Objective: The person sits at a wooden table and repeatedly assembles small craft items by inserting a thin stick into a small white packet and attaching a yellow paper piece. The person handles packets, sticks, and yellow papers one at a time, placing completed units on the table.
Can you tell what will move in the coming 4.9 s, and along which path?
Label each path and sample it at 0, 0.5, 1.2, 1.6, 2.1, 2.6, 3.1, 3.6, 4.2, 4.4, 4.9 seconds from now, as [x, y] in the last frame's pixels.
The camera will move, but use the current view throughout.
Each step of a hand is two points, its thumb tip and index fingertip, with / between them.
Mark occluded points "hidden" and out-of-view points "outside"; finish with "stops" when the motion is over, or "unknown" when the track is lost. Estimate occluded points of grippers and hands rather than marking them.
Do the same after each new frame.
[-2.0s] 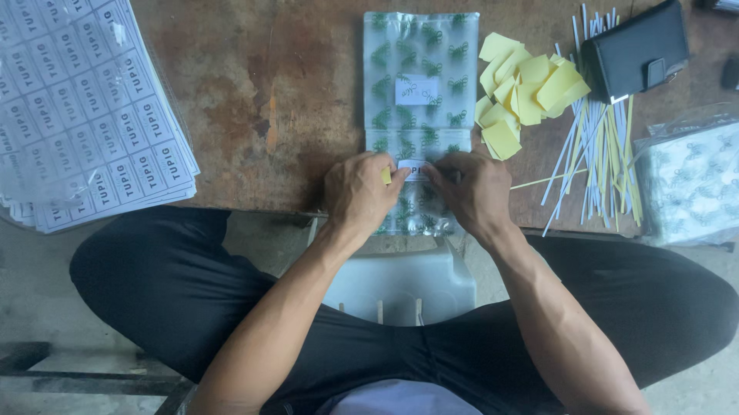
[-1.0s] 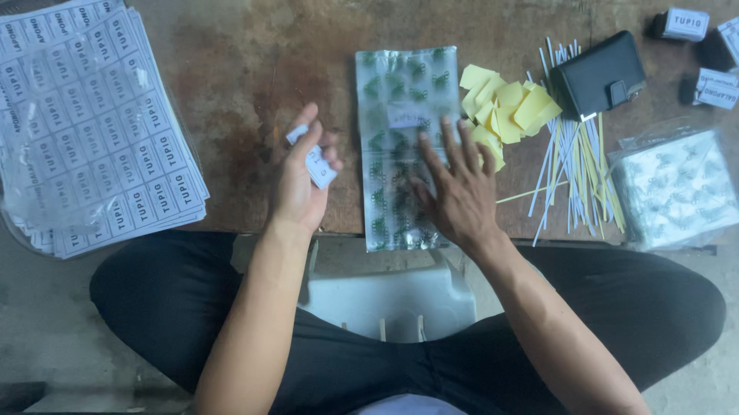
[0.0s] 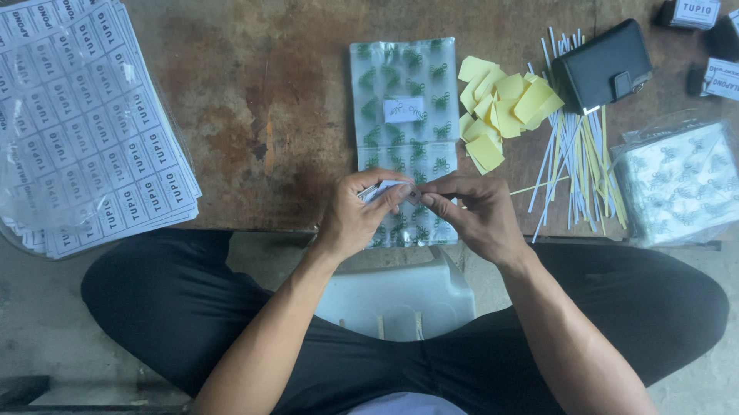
small stack of white TUPIG labels: [375, 191] [385, 203] [384, 202] hidden hidden hidden hidden hidden [356, 173] [366, 191] [368, 191]
leaf-print plastic bag: [408, 195] [408, 195] [408, 195] [408, 195] [408, 195] [408, 195] [408, 195] [398, 196] [401, 91] stops
white TUPIG label: [396, 186] [402, 198] [408, 180] [393, 163] [411, 195] [406, 184] [401, 109] stops
left hand: [407, 192]/[412, 185] [419, 200]/[419, 197] [418, 194]/[409, 192] [399, 176]/[394, 180] [413, 197]/[393, 210] [401, 184]/[385, 191] [381, 201]/[377, 193] [387, 187]/[379, 185] [358, 162]/[366, 129] [393, 178]/[398, 167] [405, 189]/[404, 183]
right hand: [426, 203]/[421, 193] [428, 203]/[429, 195] [432, 200]/[436, 202] [532, 128]/[533, 124] [421, 202]/[428, 195] [420, 182]/[432, 180] [422, 175]/[438, 163] [387, 234]/[401, 239] [417, 182]/[420, 161] [422, 189]/[418, 175] [418, 198]/[415, 196]

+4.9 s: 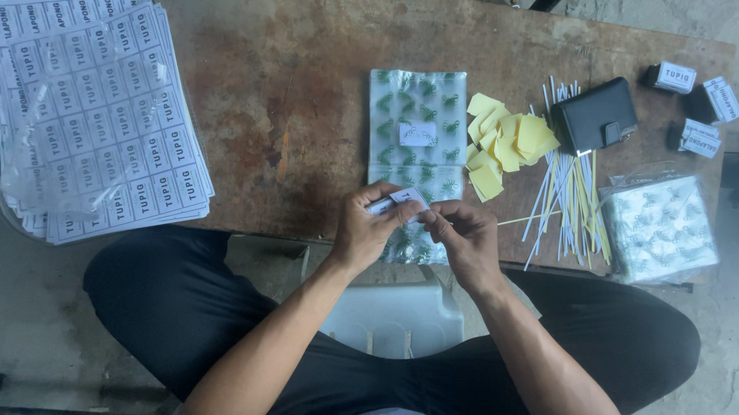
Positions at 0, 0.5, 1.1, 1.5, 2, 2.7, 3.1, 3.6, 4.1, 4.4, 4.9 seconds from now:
small stack of white TUPIG labels: [381, 206] [392, 224] hidden hidden hidden hidden hidden hidden hidden [333, 185] [380, 210]
leaf-print plastic bag: [415, 214] [415, 214] [415, 214] [415, 214] [415, 214] [415, 214] [415, 214] [415, 214] [414, 180] [419, 121] [419, 121]
white TUPIG label: [409, 199] [417, 216] [415, 192] [404, 179] [414, 207] [442, 183] [416, 202] [411, 204] [415, 165] [418, 137] [418, 137]
left hand: [418, 208]/[415, 202] [431, 219]/[432, 213] [426, 217]/[416, 208] [404, 194]/[399, 197] [413, 213]/[392, 215] [405, 211]/[396, 203] [406, 205]/[393, 211] [396, 213]/[389, 203] [389, 161]/[385, 159] [337, 166]/[316, 141] [408, 202]/[408, 199]
right hand: [426, 217]/[423, 215] [437, 218]/[434, 216] [436, 214]/[435, 215] [513, 165]/[513, 163] [428, 217]/[433, 211] [451, 184]/[453, 192] [428, 205]/[434, 201] [425, 199]/[442, 196] [391, 243]/[409, 250] [429, 185]/[440, 147] [426, 220]/[419, 213]

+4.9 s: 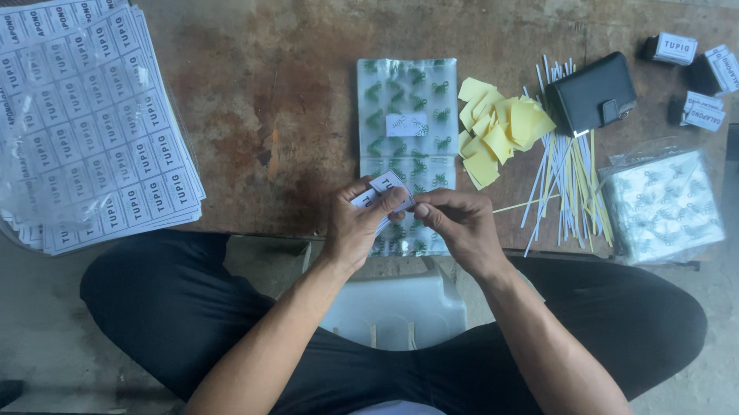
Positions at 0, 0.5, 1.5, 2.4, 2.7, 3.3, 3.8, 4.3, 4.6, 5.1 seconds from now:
small stack of white TUPIG labels: [372, 204] [377, 210] [383, 216] [385, 212] [391, 216] hidden hidden [353, 194] [374, 211] [375, 210]
white TUPIG label: [393, 190] [402, 199] [405, 198] [403, 191] [416, 208] [403, 195] [406, 129] stops
left hand: [399, 195]/[400, 191] [413, 205]/[411, 207] [420, 209]/[420, 210] [412, 199]/[404, 207] [421, 209]/[407, 214] [393, 199]/[380, 204] [377, 214]/[367, 210] [358, 179]/[367, 154] [395, 192]/[399, 190] [410, 205]/[411, 205]
right hand: [420, 212]/[412, 204] [422, 210]/[420, 205] [432, 211]/[428, 212] [480, 188]/[486, 179] [421, 215]/[425, 208] [415, 195]/[424, 192] [396, 221]/[409, 220] [419, 197]/[427, 171] [420, 209]/[413, 201] [422, 208]/[421, 208]

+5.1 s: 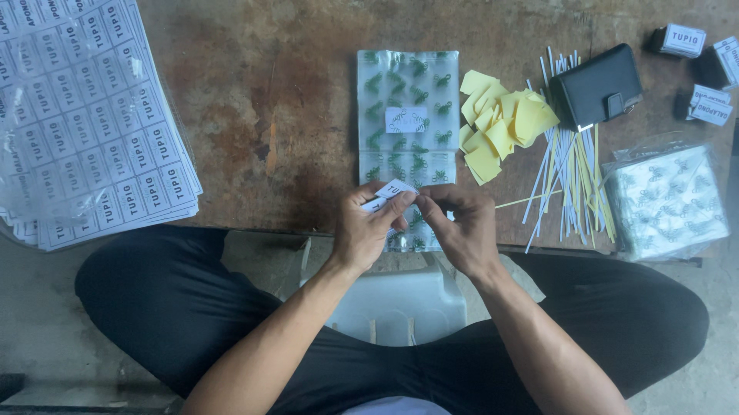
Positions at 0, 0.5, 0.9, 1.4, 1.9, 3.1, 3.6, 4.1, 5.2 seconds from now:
small stack of white TUPIG labels: [374, 203] [378, 205] [382, 206] hidden hidden [349, 179] [365, 187] [383, 206] [372, 188]
white TUPIG label: [397, 190] [401, 183] [417, 197] [408, 188] [404, 191] [408, 117] stops
white TUPIG label: hidden hidden hidden hidden hidden hidden [392, 180] [408, 198] [406, 179]
left hand: [410, 198]/[411, 198] [418, 200]/[414, 199] [414, 197]/[414, 200] [417, 201]/[408, 201] [393, 191]/[381, 194] [352, 166]/[351, 139] [399, 183]/[395, 180] [419, 205]/[417, 202] [400, 179]/[395, 183]
right hand: [422, 201]/[421, 201] [428, 204]/[429, 204] [439, 204]/[439, 204] [422, 214]/[427, 205] [418, 193]/[428, 191] [415, 183]/[429, 150] [413, 201]/[407, 197] [425, 199]/[421, 202] [521, 147]/[517, 146]

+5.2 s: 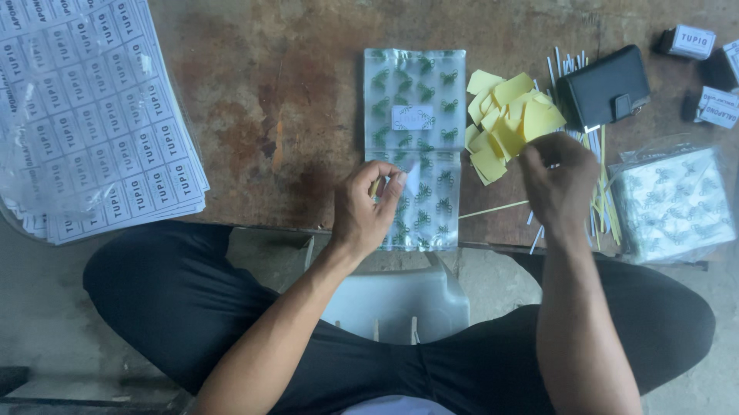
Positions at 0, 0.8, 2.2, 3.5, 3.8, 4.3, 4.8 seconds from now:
small stack of white TUPIG labels: [376, 187] hidden [375, 199] [395, 214] [388, 202] [379, 193] [400, 209]
white TUPIG label: [411, 178] [411, 188] [414, 118] stops
white TUPIG label: hidden hidden [396, 175] [421, 205] [415, 181] [433, 173] [433, 186]
yellow backing paper: [540, 120] [518, 114] stops
left hand: [405, 178]/[400, 182] [401, 188]/[387, 193] [395, 175]/[394, 175] [429, 210]/[427, 208] [424, 199]/[424, 199] [403, 177]/[402, 181] [430, 204]/[425, 204]
right hand: [526, 146]/[522, 145] [424, 190]/[434, 188] [420, 197]/[413, 187] [439, 203]/[431, 199] [435, 196]/[433, 199] [460, 186]/[457, 186] [440, 209]/[444, 207]

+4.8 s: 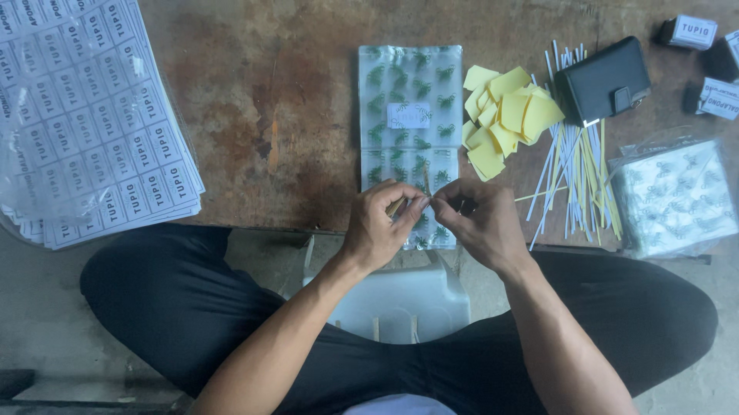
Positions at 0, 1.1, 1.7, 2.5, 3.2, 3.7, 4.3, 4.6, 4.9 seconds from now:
small stack of white TUPIG labels: [396, 207] hidden hidden [374, 187] [376, 188] [384, 203] [376, 185] [391, 196] [382, 191]
white TUPIG label: [427, 184] [407, 191] [408, 113] stops
white TUPIG label: hidden hidden hidden [384, 161] [399, 178] [407, 191] [423, 175] [413, 189] [406, 184]
yellow backing paper: hidden hidden hidden hidden hidden hidden [463, 161] [503, 110] [503, 110]
left hand: [426, 202]/[421, 202] [397, 193]/[383, 197] [374, 205]/[364, 196] [387, 166]/[391, 159] [410, 187]/[410, 184] [422, 194]/[420, 193] [402, 177]/[400, 181] [414, 186]/[408, 195] [410, 194]/[390, 204]
right hand: [437, 207]/[441, 205] [422, 193]/[431, 189] [421, 181]/[436, 174] [414, 190]/[410, 180] [421, 195]/[417, 194] [431, 197]/[426, 196] [487, 158]/[480, 160] [438, 212]/[449, 196] [425, 200]/[433, 195]

